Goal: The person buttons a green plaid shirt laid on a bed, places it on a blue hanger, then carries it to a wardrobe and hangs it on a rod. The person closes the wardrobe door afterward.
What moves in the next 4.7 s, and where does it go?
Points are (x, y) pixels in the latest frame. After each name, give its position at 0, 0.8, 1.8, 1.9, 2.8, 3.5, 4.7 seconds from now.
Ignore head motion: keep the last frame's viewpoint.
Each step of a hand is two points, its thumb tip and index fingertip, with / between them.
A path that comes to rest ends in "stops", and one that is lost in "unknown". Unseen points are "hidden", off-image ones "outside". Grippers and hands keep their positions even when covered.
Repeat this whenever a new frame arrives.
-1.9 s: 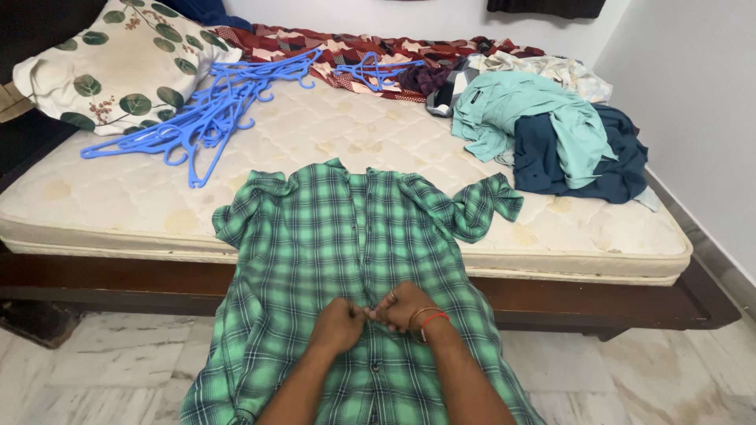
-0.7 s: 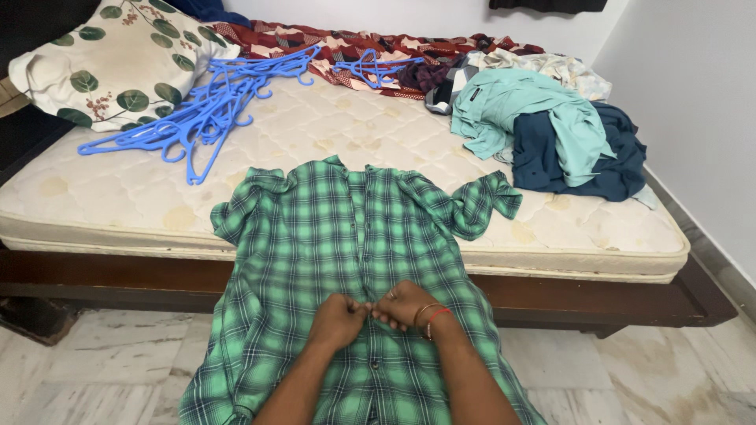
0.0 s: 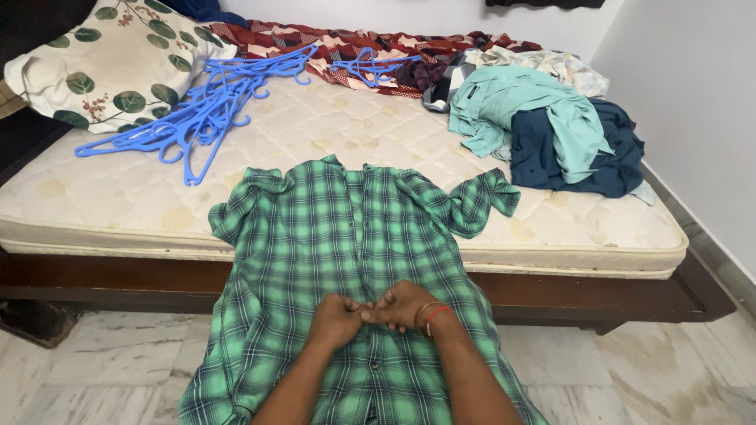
left hand: (368, 309)/(362, 318) (372, 311)/(365, 315) (376, 351)/(371, 351) (373, 352)/(372, 349) (370, 349)/(363, 343) (372, 351)/(363, 338) (381, 344)/(363, 330)
right hand: (365, 319)/(381, 320) (378, 313)/(384, 309) (363, 339)/(384, 350) (361, 356)/(383, 363) (376, 361)/(386, 359) (378, 360)/(390, 362) (383, 329)/(390, 334)

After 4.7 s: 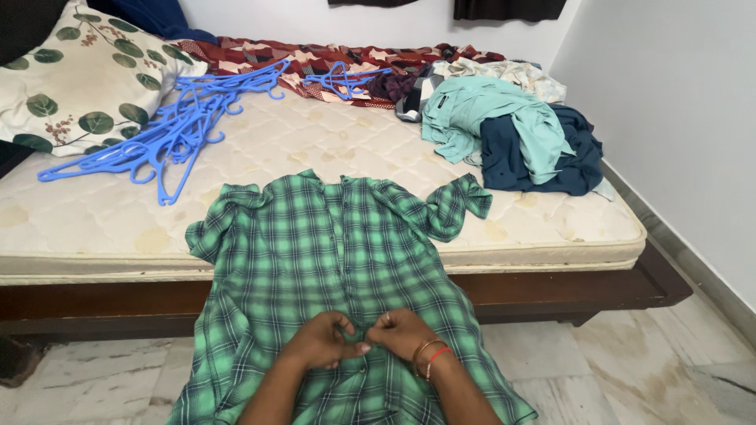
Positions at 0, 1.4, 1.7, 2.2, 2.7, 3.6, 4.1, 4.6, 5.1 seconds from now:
green plaid shirt: (343, 306) (339, 308) (335, 309) (339, 302) (340, 283) (346, 233) (347, 216) (349, 212) (350, 208)
left hand: (367, 350)/(349, 337) (167, 299)/(156, 299) (211, 281)/(199, 278) (335, 260)/(318, 254) (308, 251)/(300, 240) (316, 197)/(292, 183) (318, 184)/(296, 163) (322, 184)/(313, 176) (324, 180)/(309, 168)
right hand: (368, 335)/(376, 339) (467, 287)/(481, 285) (440, 282)/(441, 275) (358, 265)/(364, 248) (369, 245)/(376, 221) (383, 193)/(392, 184) (383, 183)/(392, 165) (377, 185)/(380, 182) (374, 190)/(380, 173)

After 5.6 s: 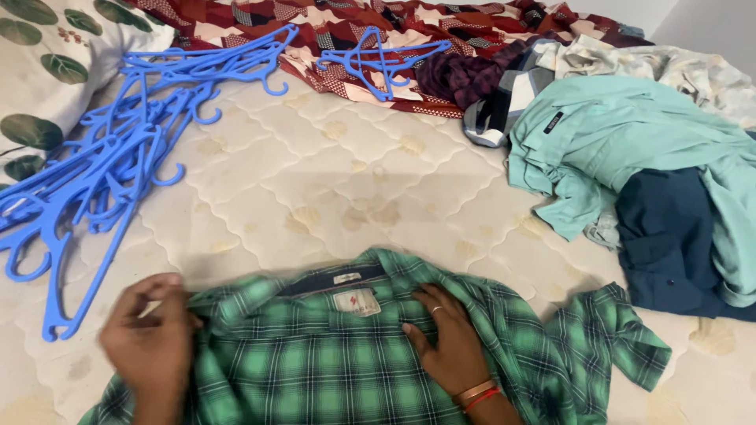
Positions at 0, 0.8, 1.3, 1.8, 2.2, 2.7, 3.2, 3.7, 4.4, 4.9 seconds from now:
blue plastic hanger: (90, 224) (108, 230) (125, 215) (195, 161) (340, 330) (309, 306) (355, 306) (353, 308) (350, 305) (336, 280)
left hand: (172, 288)/(173, 284) (140, 322)/(107, 332) (110, 309)/(85, 308) (123, 295)/(144, 272) (181, 337)/(208, 328) (185, 330)/(197, 328) (265, 337)/(274, 323) (255, 317)/(246, 299) (312, 365)/(298, 335) (303, 336)/(281, 318)
right hand: (406, 328)/(418, 293) (411, 325)/(420, 292) (412, 328)/(421, 295) (409, 323)/(418, 291) (444, 296)/(451, 267) (457, 287)/(452, 264) (463, 287)/(445, 297) (442, 304)/(460, 269) (392, 356)/(397, 302) (428, 328)/(427, 291)

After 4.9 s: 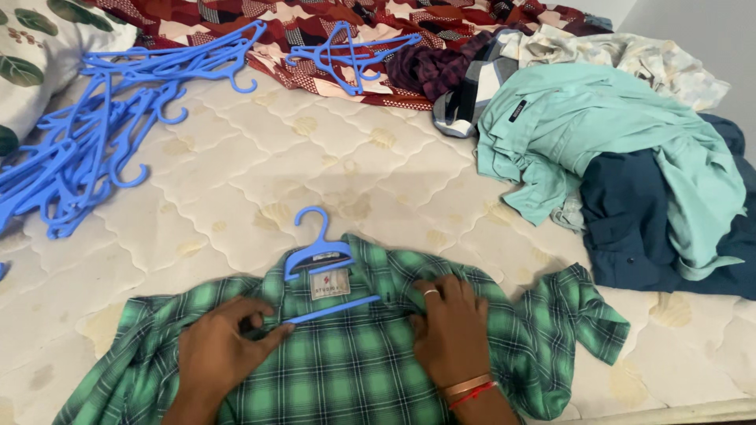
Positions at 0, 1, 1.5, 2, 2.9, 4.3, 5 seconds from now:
left hand: (292, 330)/(270, 312) (298, 307)/(293, 292) (319, 342)/(309, 317) (326, 318)/(321, 308) (332, 311)/(333, 303) (328, 310)/(327, 303) (335, 310)/(333, 302)
right hand: (417, 320)/(415, 283) (386, 333)/(375, 295) (375, 330)/(373, 296) (355, 328)/(347, 304) (353, 308)/(351, 297) (348, 316)/(352, 287) (348, 317)/(352, 290)

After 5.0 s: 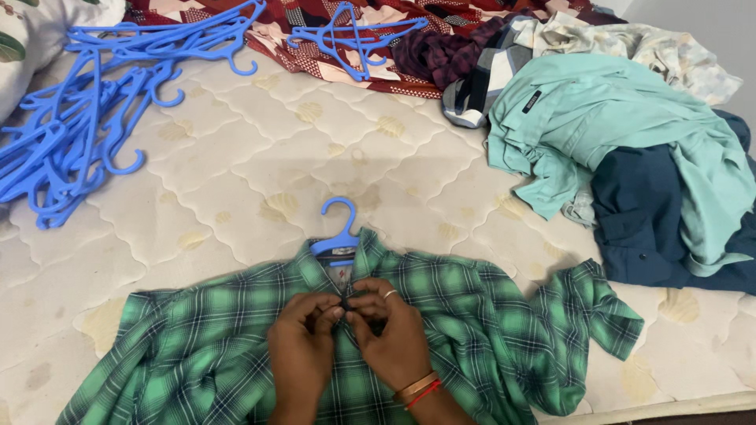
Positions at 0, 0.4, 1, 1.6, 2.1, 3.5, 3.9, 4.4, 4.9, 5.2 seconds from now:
left hand: (338, 309)/(336, 301) (338, 310)/(334, 298) (338, 306)/(330, 295) (335, 300)/(322, 308) (338, 307)/(322, 295) (342, 310)/(331, 307) (308, 320)/(289, 328) (329, 323)/(302, 279) (308, 316)/(306, 312) (311, 317)/(301, 301)
right hand: (352, 316)/(356, 287) (354, 315)/(355, 292) (342, 325)/(350, 291) (343, 320)/(353, 286) (344, 322)/(353, 287) (349, 307)/(358, 288) (342, 330)/(357, 334) (338, 328)/(356, 272) (356, 317)/(367, 295) (354, 321)/(359, 294)

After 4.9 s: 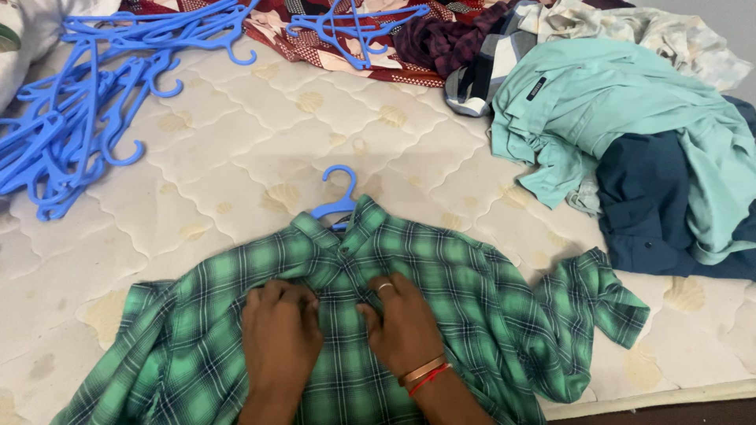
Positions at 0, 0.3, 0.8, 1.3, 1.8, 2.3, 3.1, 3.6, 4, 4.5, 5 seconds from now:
left hand: (314, 306)/(312, 302) (317, 307)/(307, 292) (324, 311)/(323, 293) (336, 307)/(334, 305) (335, 303)/(335, 301) (336, 303)/(335, 305) (341, 304)/(325, 290) (338, 303)/(324, 307) (336, 298)/(323, 298) (275, 286)/(254, 287) (272, 285)/(245, 272)
right hand: (362, 307)/(373, 285) (360, 311)/(364, 284) (368, 301)/(363, 288) (353, 308)/(351, 300) (353, 301)/(349, 296) (355, 303)/(347, 300) (348, 311)/(348, 302) (348, 304)/(349, 305) (348, 297)/(347, 299) (383, 282)/(394, 275) (403, 277)/(420, 258)

